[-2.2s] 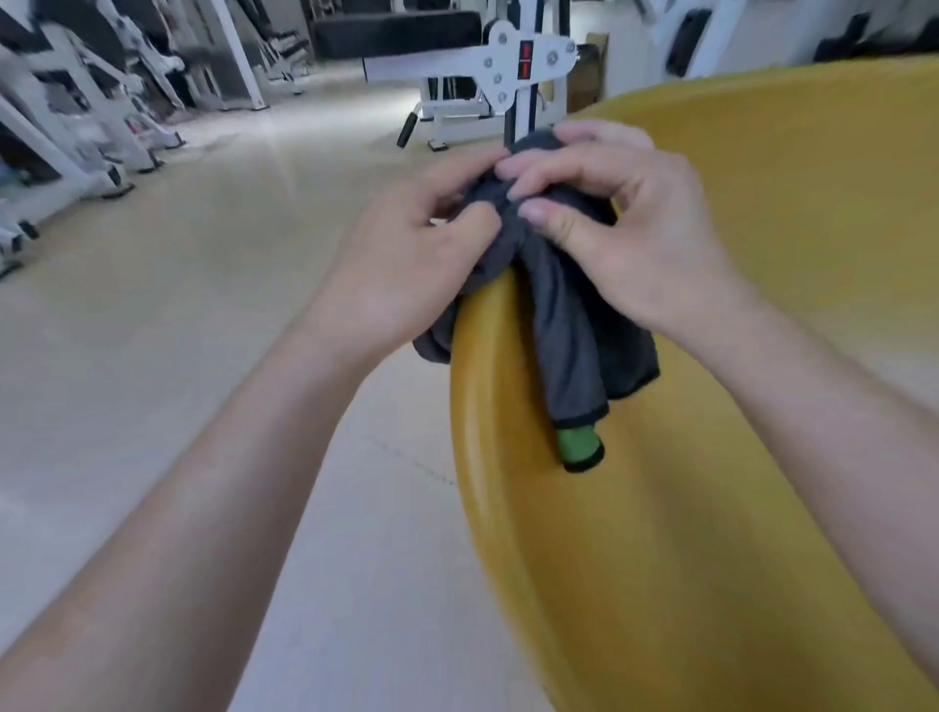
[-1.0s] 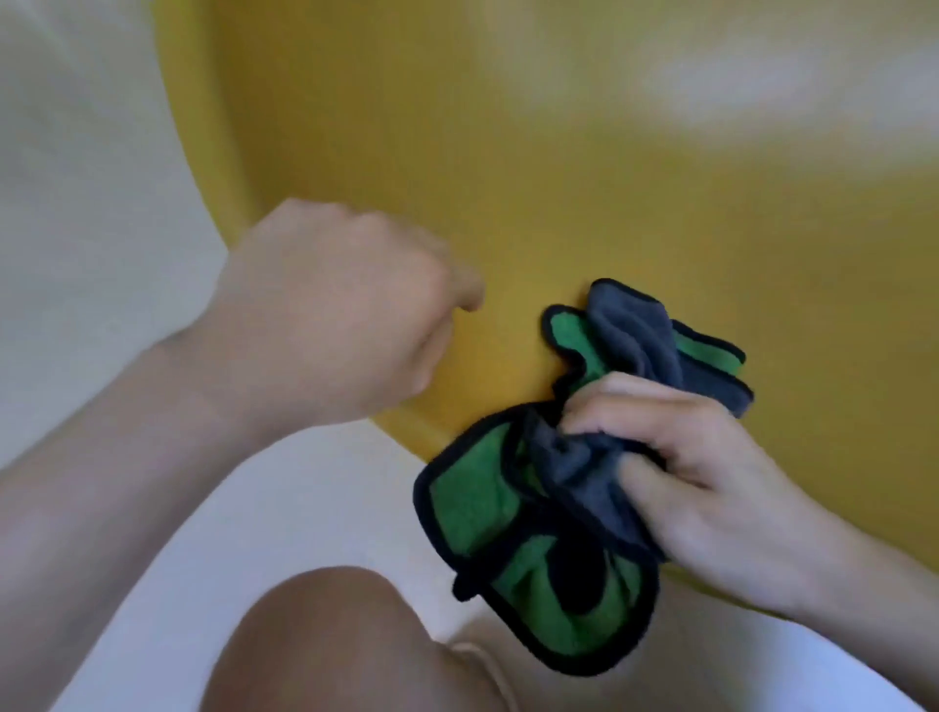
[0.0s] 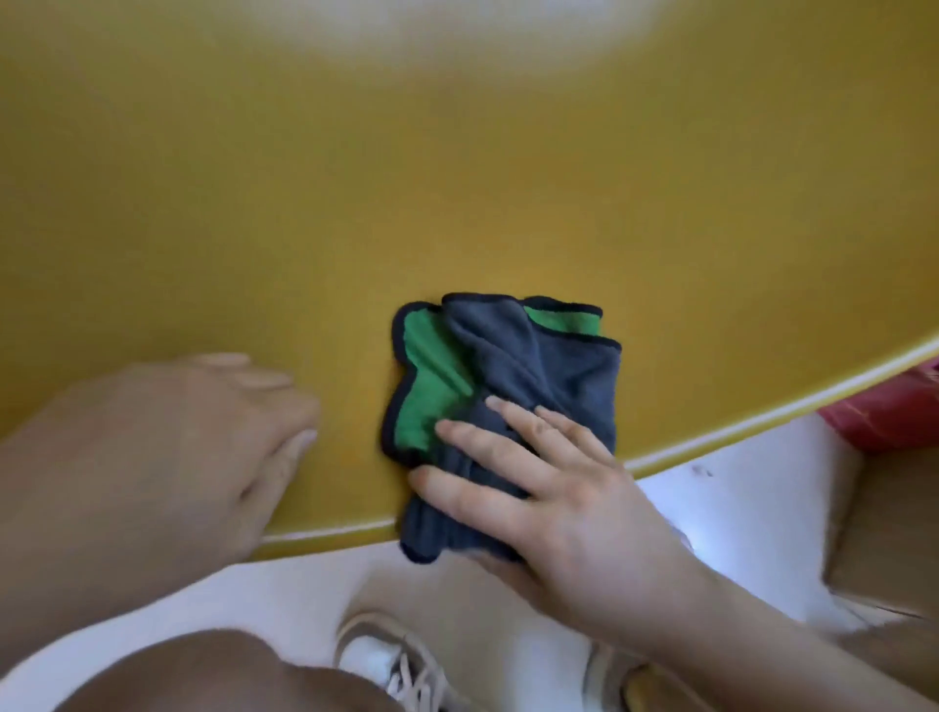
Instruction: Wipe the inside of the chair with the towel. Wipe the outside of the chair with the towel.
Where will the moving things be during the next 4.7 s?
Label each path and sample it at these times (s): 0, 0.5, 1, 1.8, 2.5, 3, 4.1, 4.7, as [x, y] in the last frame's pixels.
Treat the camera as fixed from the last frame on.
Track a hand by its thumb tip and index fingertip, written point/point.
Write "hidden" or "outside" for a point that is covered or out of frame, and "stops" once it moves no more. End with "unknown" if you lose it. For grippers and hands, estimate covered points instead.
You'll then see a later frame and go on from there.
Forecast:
grey and green towel: [502, 404] [544, 390] [838, 303] [698, 400] outside outside hidden hidden
yellow plastic chair: [455, 191] [455, 191] [455, 191] [455, 191] [455, 191] [455, 191] [455, 191] outside
left hand: [315, 426]/[288, 456] [505, 592]/[520, 437] [574, 545]/[507, 481] [664, 548]/[650, 479] [622, 534]/[593, 493] [515, 555]/[556, 525] unknown
right hand: [444, 532]/[413, 477] [464, 461]/[440, 392] [749, 318]/[740, 296] [737, 467]/[696, 447] [924, 353]/[877, 303] outside unknown

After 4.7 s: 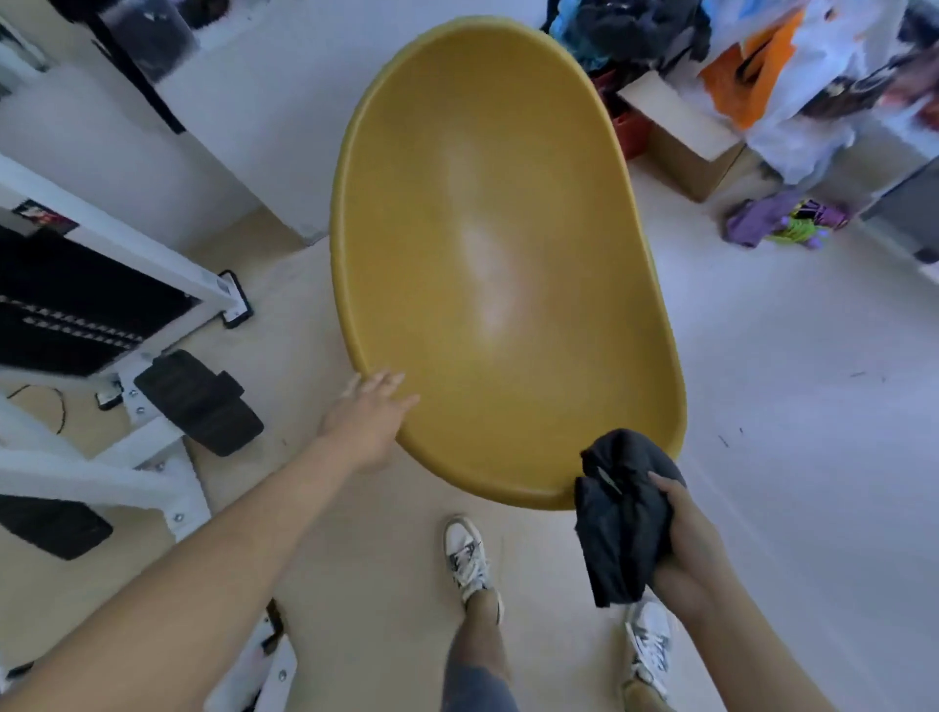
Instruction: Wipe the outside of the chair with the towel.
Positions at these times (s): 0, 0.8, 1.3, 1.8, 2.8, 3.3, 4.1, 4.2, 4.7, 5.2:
grey and green towel: [624, 514] [655, 441] [802, 399] [772, 443] [721, 374] [682, 357] [695, 309] [691, 304] [714, 306] [677, 302]
yellow plastic chair: [499, 279] [460, 286] [388, 298] [418, 304] [418, 304] [418, 304] [455, 298] [448, 300] [447, 316] [449, 315]
left hand: [384, 423]/[419, 385] [478, 452]/[463, 430] [636, 345]/[590, 344] [771, 379]/[770, 373] [697, 361]/[723, 343] [655, 356]/[672, 346] [709, 199]/[681, 199] [715, 206]/[681, 207] [752, 270]/[714, 272] [744, 256]/[731, 267]
right hand: [647, 480]/[620, 484] [675, 406]/[676, 400] [836, 374]/[783, 361] [780, 422]/[784, 383] [730, 360]/[729, 347] [699, 329]/[704, 333] [722, 255]/[720, 243] [715, 259]/[713, 249] [725, 266]/[722, 251] [706, 258]/[699, 249]

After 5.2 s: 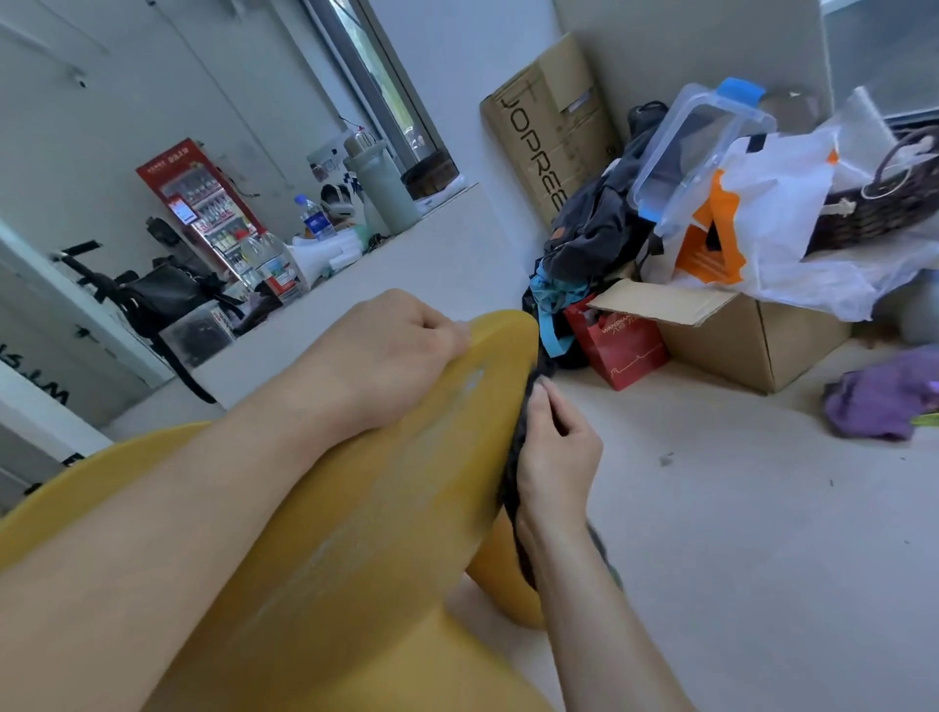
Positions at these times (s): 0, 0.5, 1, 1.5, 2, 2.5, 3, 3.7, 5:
grey and green towel: [521, 470] [511, 426] [521, 370] [506, 526] [597, 556] [603, 539] [563, 531] [568, 491] [454, 278]
yellow plastic chair: [345, 558] [330, 562] [326, 583] [333, 563] [322, 581] [335, 580] [350, 546] [332, 563] [313, 550]
left hand: [475, 320]/[457, 344] [459, 323]/[454, 368] [445, 319]/[446, 371] [463, 310]/[475, 358] [452, 320]/[455, 359] [421, 311]/[401, 373] [444, 277]/[434, 325] [421, 320]/[459, 317] [396, 332]/[403, 365]
right hand: [532, 378]/[522, 368] [516, 331]/[512, 314] [472, 303]/[470, 278] [535, 433]/[544, 455] [511, 413]/[511, 396] [520, 406]/[515, 393] [512, 387]/[499, 376] [493, 357]/[497, 324] [443, 283]/[413, 288]

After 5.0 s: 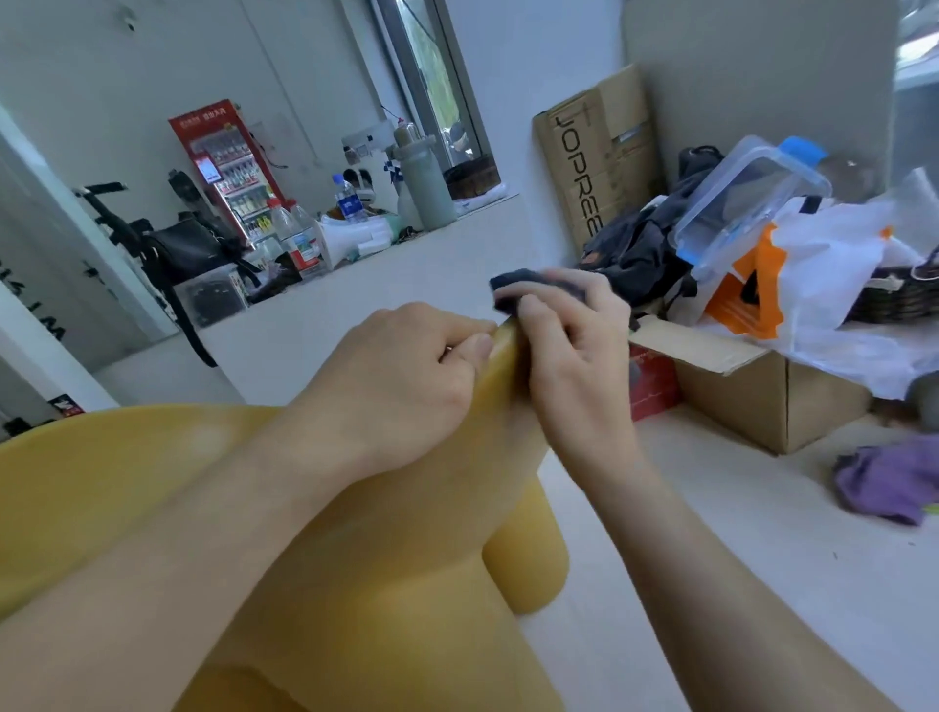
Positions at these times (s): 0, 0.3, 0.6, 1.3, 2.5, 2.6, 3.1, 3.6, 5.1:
grey and green towel: [536, 289] [626, 429] [568, 455] [686, 645] outside [680, 691] [632, 510] [469, 545] [550, 460]
yellow plastic chair: [337, 551] [339, 550] [320, 580] [289, 677] [289, 677] [289, 677] [289, 677] [317, 602] [373, 558]
left hand: [482, 337]/[471, 372] [473, 346]/[482, 373] [469, 353]/[507, 339] [581, 536]/[587, 538] [581, 583]/[579, 559] [588, 583]/[617, 563] [586, 569]/[636, 408] [435, 388]/[454, 358] [498, 349]/[506, 336]
right hand: [525, 293]/[488, 292] [562, 260]/[516, 269] [574, 362]/[554, 393] [637, 500]/[620, 425] [690, 578]/[669, 495] [685, 549]/[694, 501] [593, 392]/[569, 368] [430, 489]/[471, 451] [583, 402]/[573, 397]

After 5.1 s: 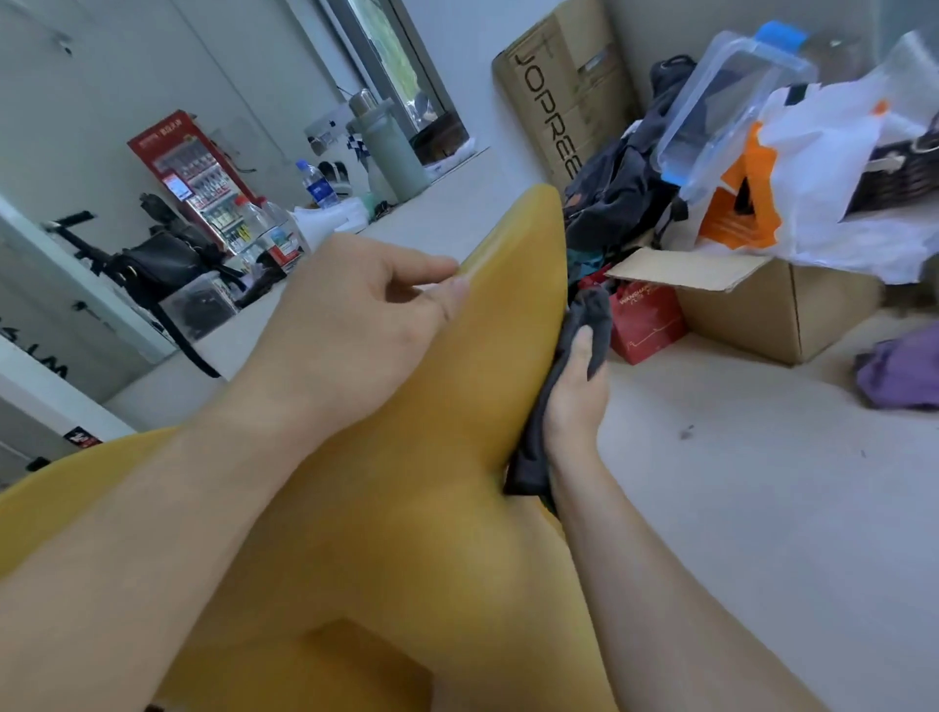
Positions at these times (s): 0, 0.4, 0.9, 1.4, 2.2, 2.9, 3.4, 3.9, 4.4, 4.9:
grey and green towel: [555, 396] [515, 451] [542, 408] [571, 434] [547, 447] [525, 395] [553, 409] [524, 479] [498, 483] [520, 388]
yellow plastic chair: [374, 506] [362, 513] [395, 481] [407, 499] [405, 519] [340, 527] [340, 527] [340, 527] [340, 527] [331, 556]
left hand: [468, 269]/[477, 259] [465, 270]/[464, 245] [517, 224]/[494, 280] [521, 247]/[499, 316] [513, 213]/[488, 282] [416, 302]/[441, 312] [496, 261]/[464, 278] [395, 306]/[393, 363] [365, 326]/[368, 381] [416, 291]/[375, 375]
right hand: [579, 331]/[569, 329] [504, 385]/[526, 345] [569, 320]/[570, 287] [597, 349]/[596, 314] [584, 356]/[574, 348] [436, 359]/[478, 287] [485, 316]/[558, 225] [529, 394]/[553, 349] [500, 396]/[534, 348] [538, 262]/[563, 225]

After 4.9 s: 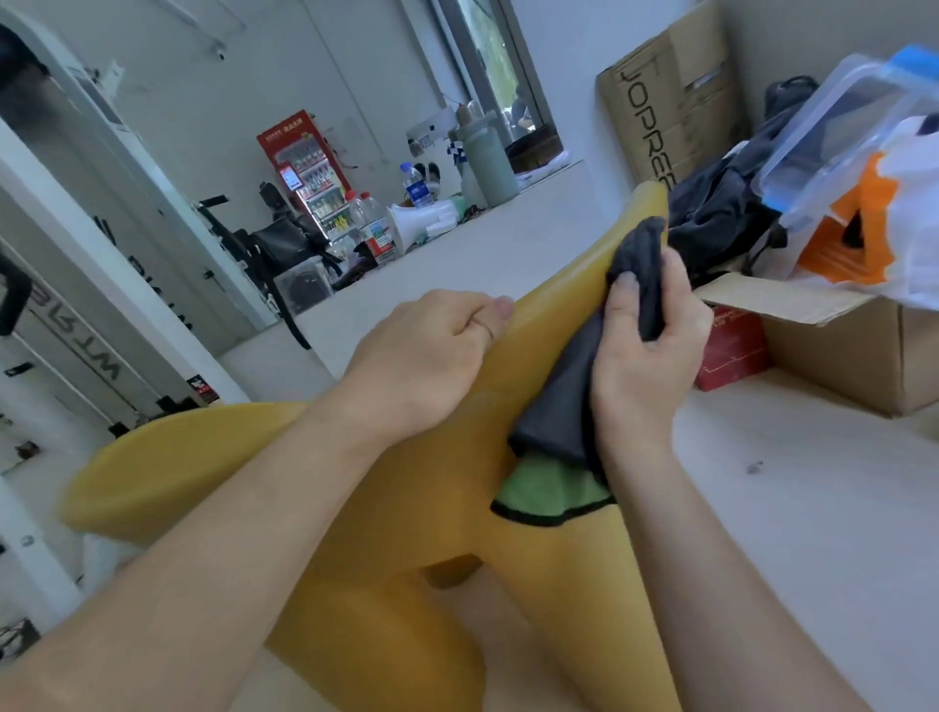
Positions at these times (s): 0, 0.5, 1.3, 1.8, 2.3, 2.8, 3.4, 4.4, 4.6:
grey and green towel: [587, 382] [613, 355] [581, 385] [547, 439] [578, 484] [556, 505] [487, 452] [504, 421] [558, 418]
yellow plastic chair: [418, 484] [445, 467] [431, 479] [408, 500] [412, 500] [389, 505] [365, 515] [375, 499] [389, 499]
left hand: [515, 285]/[472, 348] [541, 254]/[523, 306] [538, 264]/[525, 316] [534, 268]/[529, 316] [514, 296]/[488, 374] [469, 308]/[442, 354] [444, 308]/[449, 350] [463, 322]/[500, 342] [456, 319]/[501, 332]
right hand: [620, 273]/[647, 243] [632, 268]/[648, 257] [600, 288]/[607, 280] [529, 340]/[538, 346] [589, 386]/[593, 399] [531, 432]/[546, 427] [449, 377]/[457, 368] [541, 323]/[556, 293] [584, 318]/[600, 291]

